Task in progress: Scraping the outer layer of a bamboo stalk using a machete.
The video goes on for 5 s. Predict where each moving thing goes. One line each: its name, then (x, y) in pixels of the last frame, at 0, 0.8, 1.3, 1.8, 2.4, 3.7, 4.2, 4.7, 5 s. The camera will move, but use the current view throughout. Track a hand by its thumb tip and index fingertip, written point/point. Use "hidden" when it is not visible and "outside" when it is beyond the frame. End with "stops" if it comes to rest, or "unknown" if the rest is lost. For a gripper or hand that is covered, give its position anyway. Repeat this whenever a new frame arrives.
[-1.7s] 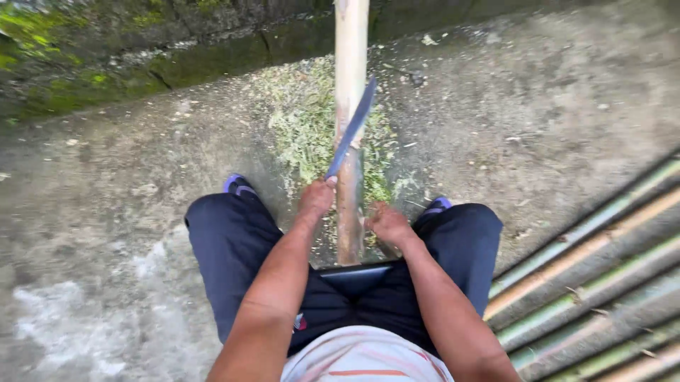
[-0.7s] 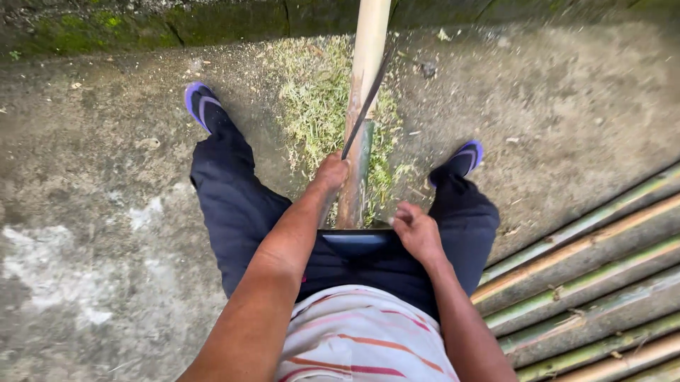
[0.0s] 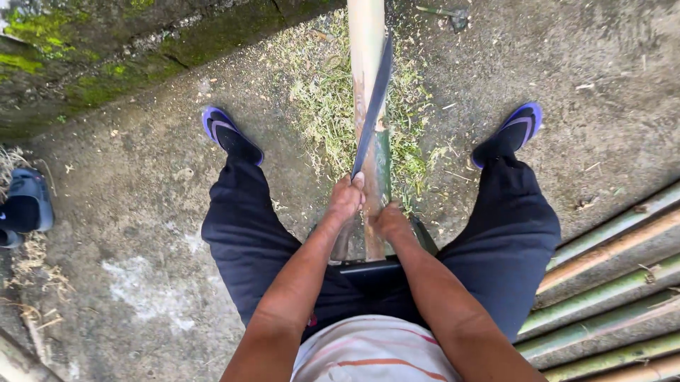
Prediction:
machete with wooden handle: (364, 140) (360, 120) (354, 102) (340, 101) (353, 131) (345, 78) (340, 113) (341, 116) (340, 109)
left hand: (362, 174)/(362, 185) (334, 137)/(331, 145) (339, 130)/(337, 139) (334, 136)/(328, 136) (332, 150)/(322, 150) (331, 110)/(322, 122) (333, 121)/(315, 130) (339, 120)/(322, 130) (333, 124)/(317, 137)

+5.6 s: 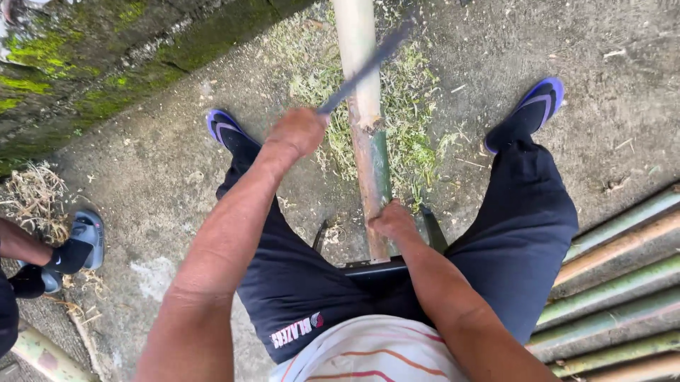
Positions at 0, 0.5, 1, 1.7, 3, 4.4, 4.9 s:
machete with wooden handle: (336, 99) (342, 111) (350, 138) (347, 117) (347, 115) (360, 131) (351, 128)
left hand: (327, 129)/(318, 139) (331, 133)/(320, 142) (334, 149)/(326, 153) (329, 136)/(323, 142) (333, 146)/(333, 154) (339, 158)/(330, 159) (334, 154)/(325, 158)

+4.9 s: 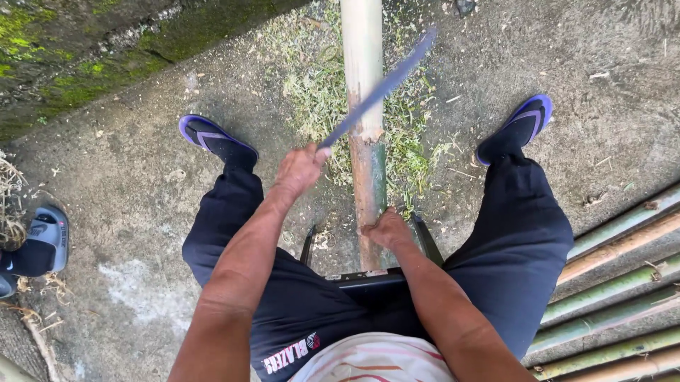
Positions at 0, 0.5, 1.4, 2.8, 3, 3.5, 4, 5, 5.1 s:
machete with wooden handle: (346, 124) (333, 104) (348, 134) (348, 138) (331, 104) (355, 145) (355, 135) (337, 123) (361, 150)
left hand: (329, 151)/(318, 154) (329, 131)/(326, 143) (333, 151)/(322, 150) (336, 151)/(326, 154) (331, 130)/(329, 142) (339, 169)/(329, 168) (339, 160)/(334, 170) (336, 154)/(340, 163) (346, 179)/(338, 181)

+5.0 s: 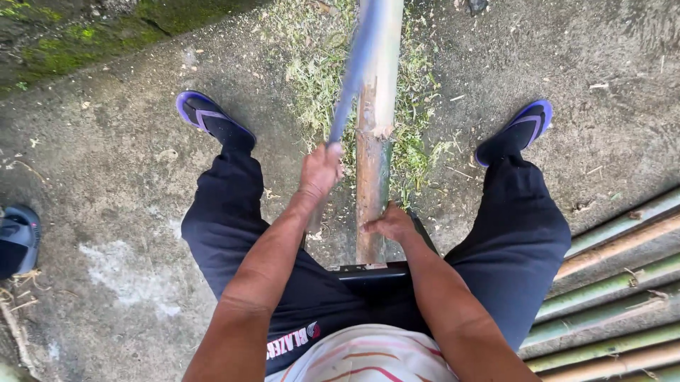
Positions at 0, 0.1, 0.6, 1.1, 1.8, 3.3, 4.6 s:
machete with wooden handle: (342, 115) (364, 144) (356, 140) (372, 117) (385, 137) (349, 114) (367, 148)
left hand: (339, 146)/(342, 156) (347, 171)/(338, 173) (338, 155)/(327, 155) (353, 144)/(338, 145) (351, 159)/(341, 158) (338, 145)/(321, 141) (354, 172)/(352, 183)

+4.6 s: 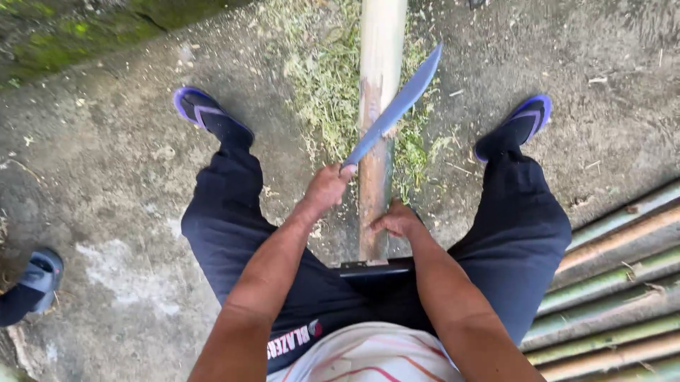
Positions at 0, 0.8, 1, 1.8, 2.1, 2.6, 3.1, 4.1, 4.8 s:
machete with wooden handle: (365, 143) (301, 109) (242, 174) (255, 169) (258, 162) (268, 161) (281, 162) (362, 103) (362, 88)
left hand: (353, 167)/(351, 178) (325, 139)/(331, 143) (274, 187)/(285, 179) (279, 168)/(279, 166) (284, 164)/(279, 160) (292, 170)/(288, 164) (305, 171)/(300, 166) (359, 134)/(358, 142) (361, 124)/(360, 132)
right hand: (369, 229)/(383, 208) (474, 256)/(484, 235) (475, 246)/(487, 225) (403, 135)/(411, 114) (390, 132)/(389, 132) (412, 103)/(405, 100) (389, 93)/(392, 89) (370, 206)/(386, 213) (363, 205)/(387, 208)

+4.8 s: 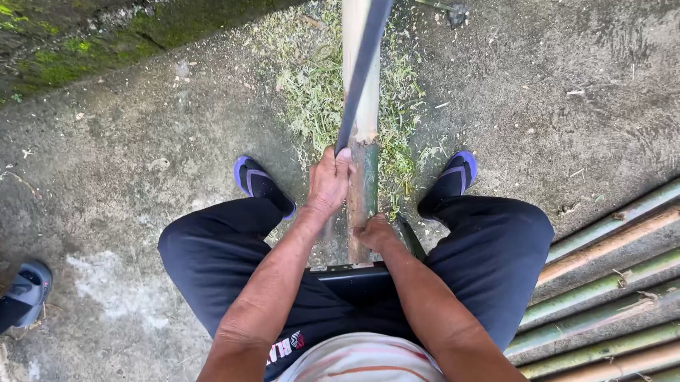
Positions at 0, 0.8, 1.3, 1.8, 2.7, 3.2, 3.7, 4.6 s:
machete with wooden handle: (347, 119) (352, 149) (351, 132) (335, 117) (349, 121) (356, 149) (344, 127) (313, 119)
left hand: (347, 154)/(347, 160) (347, 174)/(339, 177) (343, 163)/(337, 170) (340, 152)/(335, 159) (342, 149)/(336, 157) (345, 160)/(339, 167) (338, 154)/(335, 161) (325, 146)/(327, 157)

